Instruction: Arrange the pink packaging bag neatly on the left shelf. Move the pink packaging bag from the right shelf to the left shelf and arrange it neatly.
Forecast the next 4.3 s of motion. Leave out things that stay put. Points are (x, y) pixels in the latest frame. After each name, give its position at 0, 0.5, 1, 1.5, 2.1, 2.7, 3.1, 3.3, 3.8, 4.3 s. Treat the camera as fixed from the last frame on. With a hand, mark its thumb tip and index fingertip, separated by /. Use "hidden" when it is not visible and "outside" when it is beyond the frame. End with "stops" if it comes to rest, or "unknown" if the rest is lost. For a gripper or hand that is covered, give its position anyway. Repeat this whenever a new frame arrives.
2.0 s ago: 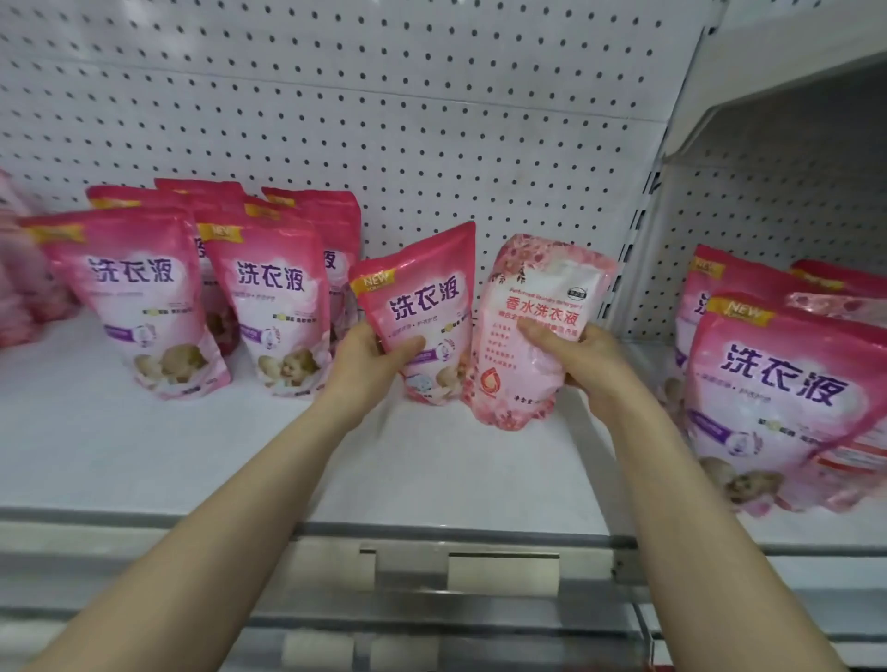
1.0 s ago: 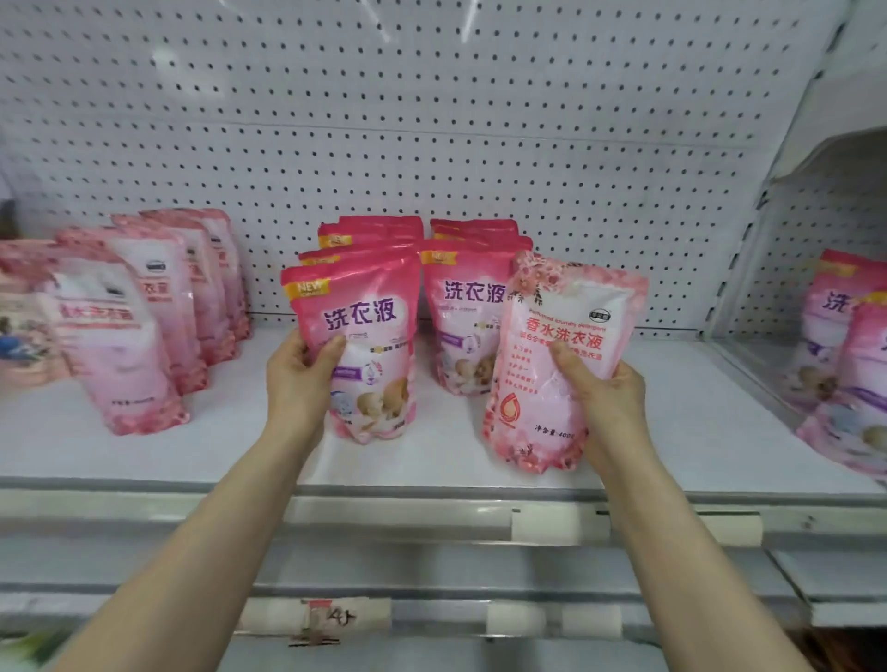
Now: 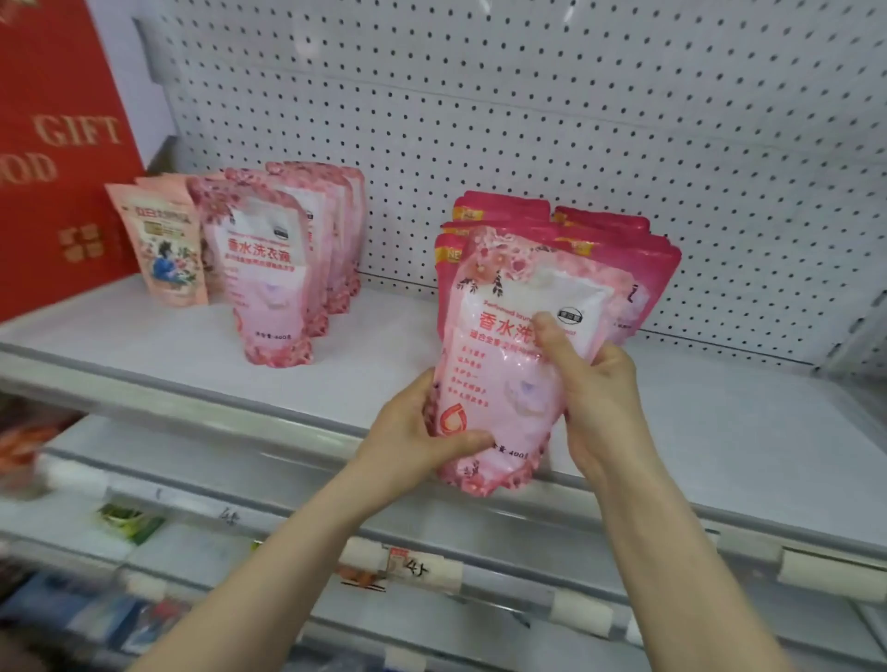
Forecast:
pale pink floral detergent pouch: (516, 360) (384, 294) (382, 261) (384, 260) (399, 247) stops
left hand: (492, 442)/(472, 381) (356, 361)/(344, 278) (269, 189)/(271, 194) (266, 192)/(267, 197) (303, 289)/(316, 270) (671, 556)/(691, 527) outside outside outside outside/(871, 373)
right hand: (536, 321)/(529, 317) (392, 208)/(399, 212) (386, 192)/(386, 194) (413, 194)/(388, 188) (417, 331)/(425, 309) (845, 653)/(859, 602) outside outside outside outside

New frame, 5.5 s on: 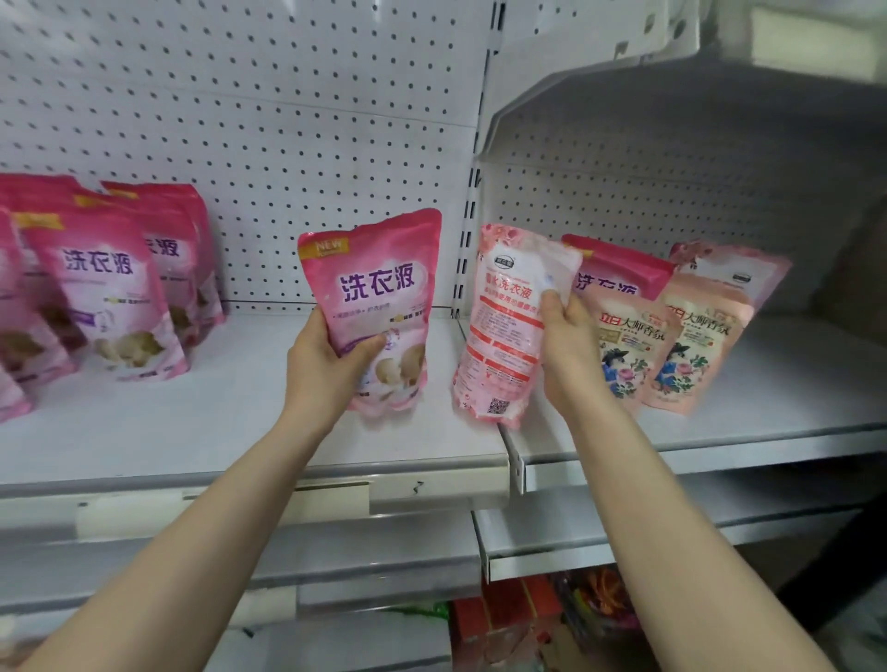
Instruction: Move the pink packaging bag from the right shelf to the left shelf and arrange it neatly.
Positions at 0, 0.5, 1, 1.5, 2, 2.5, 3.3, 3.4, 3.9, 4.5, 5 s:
hot pink detergent pouch: (377, 310) (341, 331) (337, 337) (213, 344) outside outside outside outside outside outside outside
pale pink floral detergent pouch: (510, 324) (481, 329) (445, 344) (409, 340) (226, 342) outside outside outside outside outside outside
left hand: (386, 339)/(363, 310) (354, 358)/(325, 326) (345, 365)/(322, 334) (244, 377)/(210, 349) outside outside outside outside outside outside outside
right hand: (546, 292)/(526, 293) (510, 303)/(493, 290) (437, 345)/(438, 323) (396, 328)/(412, 302) (192, 305)/(216, 290) outside outside outside outside outside outside

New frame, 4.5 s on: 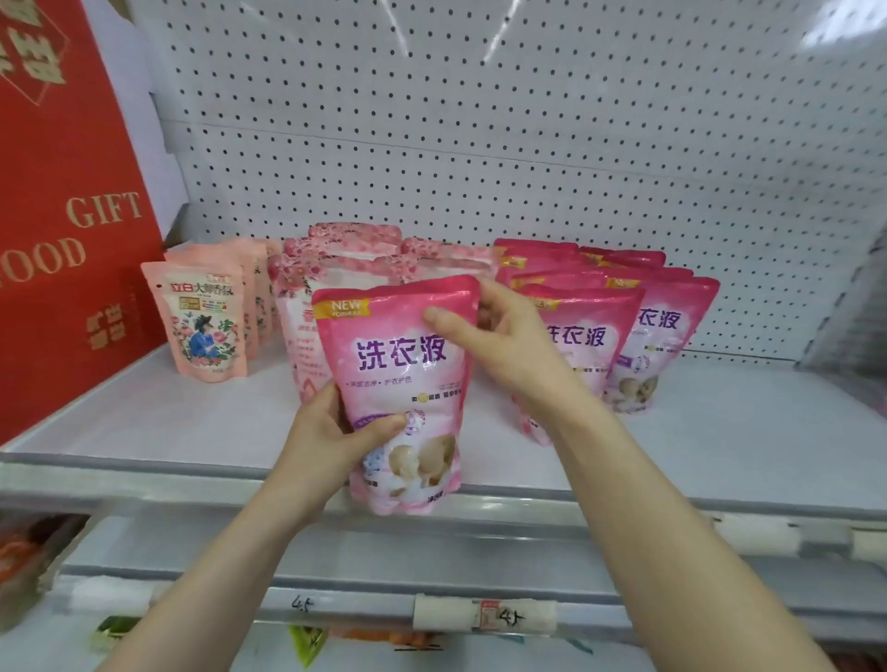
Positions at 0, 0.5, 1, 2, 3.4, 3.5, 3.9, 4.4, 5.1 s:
hot pink detergent pouch: (402, 392) (717, 385) (672, 363) (700, 359) stops
hot pink detergent pouch: outside outside outside outside outside outside outside (858, 391) outside
left hand: (408, 425)/(386, 379) (593, 326)/(592, 288) (603, 292)/(593, 275) (696, 332)/(707, 305) outside outside outside (868, 396)/(866, 390) outside
right hand: (432, 313)/(428, 294) (744, 312)/(753, 302) (696, 317)/(701, 308) (825, 365)/(805, 356) outside outside outside outside outside

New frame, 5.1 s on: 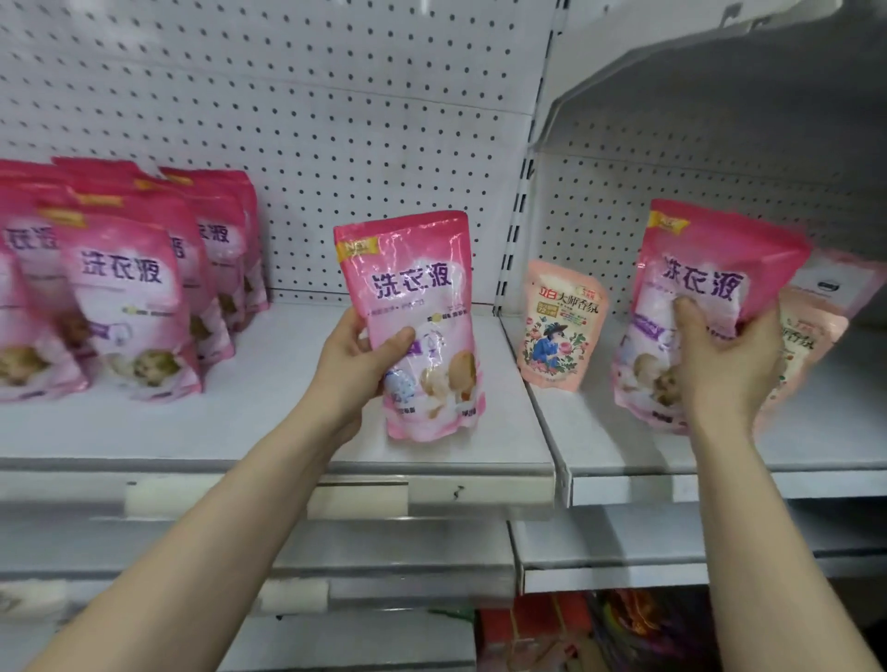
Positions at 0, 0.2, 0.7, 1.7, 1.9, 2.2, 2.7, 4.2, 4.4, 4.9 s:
hot pink detergent pouch: (416, 326) (344, 337) outside outside outside outside outside outside outside outside
hot pink detergent pouch: (700, 316) (658, 324) (255, 369) outside outside (109, 332) (95, 346) stops
left hand: (411, 335)/(398, 305) (353, 342)/(339, 311) outside outside outside outside outside outside outside outside
right hand: (685, 299)/(724, 283) (644, 296)/(679, 284) (215, 349)/(245, 337) outside outside (86, 291)/(92, 305) outside/(72, 175) outside outside outside

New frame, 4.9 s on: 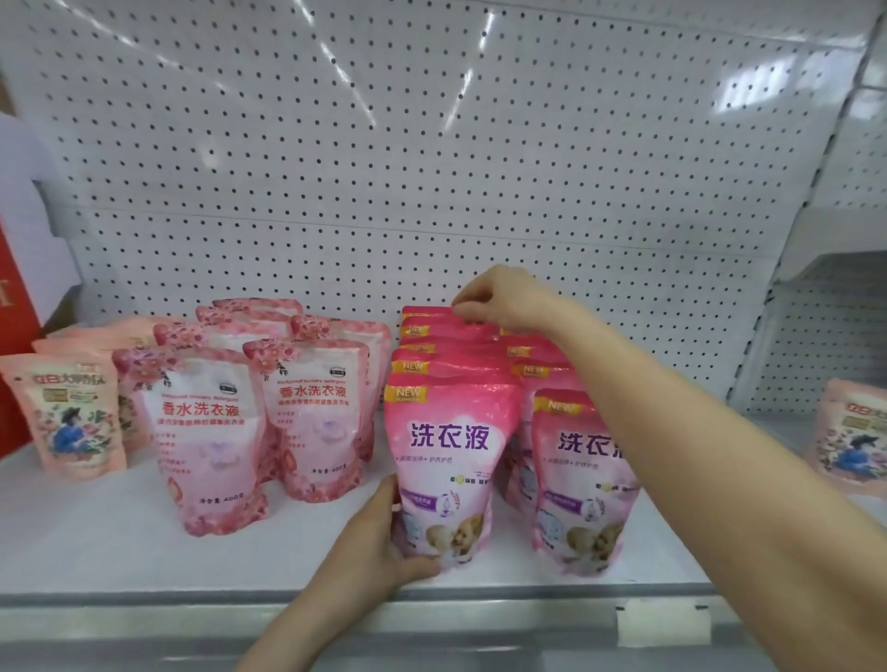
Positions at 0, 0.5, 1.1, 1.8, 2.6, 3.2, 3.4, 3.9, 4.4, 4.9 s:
hot pink detergent pouch: (585, 482) (590, 481) (576, 472) (578, 460) stops
small peach illustrated pouch: (855, 436) (855, 436) (855, 436) (855, 436) (867, 436) (854, 421) (854, 433) (784, 521) (540, 638) outside
small peach illustrated pouch: hidden outside outside outside outside outside outside outside (711, 611) (326, 634)
left hand: (450, 573)/(435, 478) (479, 466)/(470, 374) (467, 462)/(468, 381) (633, 530)/(645, 479) (871, 469)/(801, 410) (852, 433)/(851, 420) (858, 446)/(850, 433) (795, 550)/(760, 528) (543, 671)/(512, 639) outside
right hand: (458, 309)/(454, 314) (568, 388)/(573, 402) (554, 386)/(563, 403) (828, 537)/(818, 507) outside outside outside outside/(870, 479) (665, 580)/(657, 558) (320, 587)/(322, 568)

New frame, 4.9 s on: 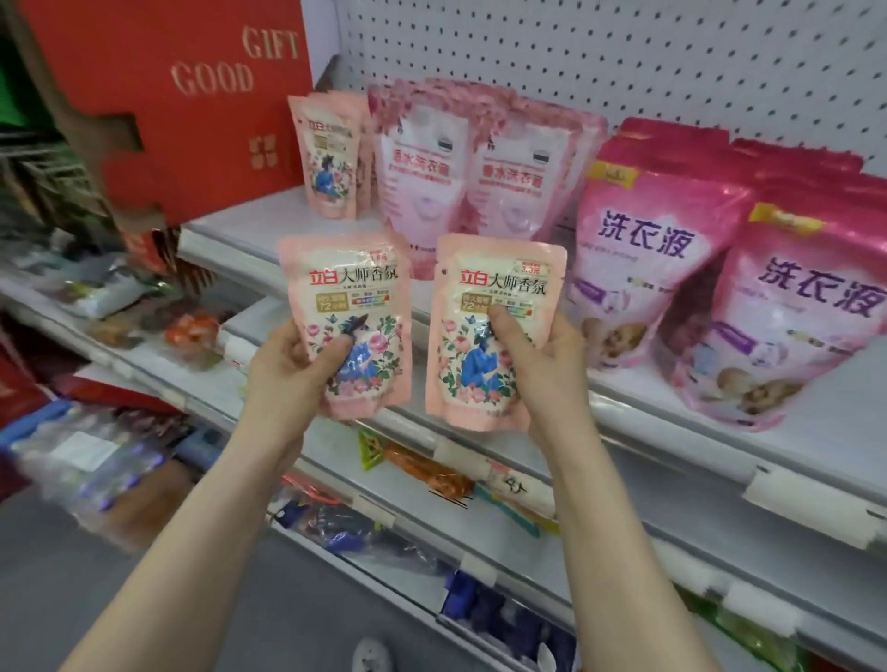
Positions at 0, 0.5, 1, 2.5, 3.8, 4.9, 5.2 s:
small peach illustrated pouch: (349, 324) (216, 189) (230, 175) (292, 167) hidden hidden hidden
small peach illustrated pouch: (492, 333) (297, 177) (300, 148) (289, 97) hidden hidden hidden
left hand: (344, 339)/(337, 319) (214, 202)/(208, 188) (228, 185)/(228, 171) (299, 222)/(289, 184) (732, 550)/(774, 526) outside outside
right hand: (491, 310)/(495, 300) (307, 170)/(308, 163) (323, 151)/(316, 131) (300, 111)/(308, 117) outside outside outside

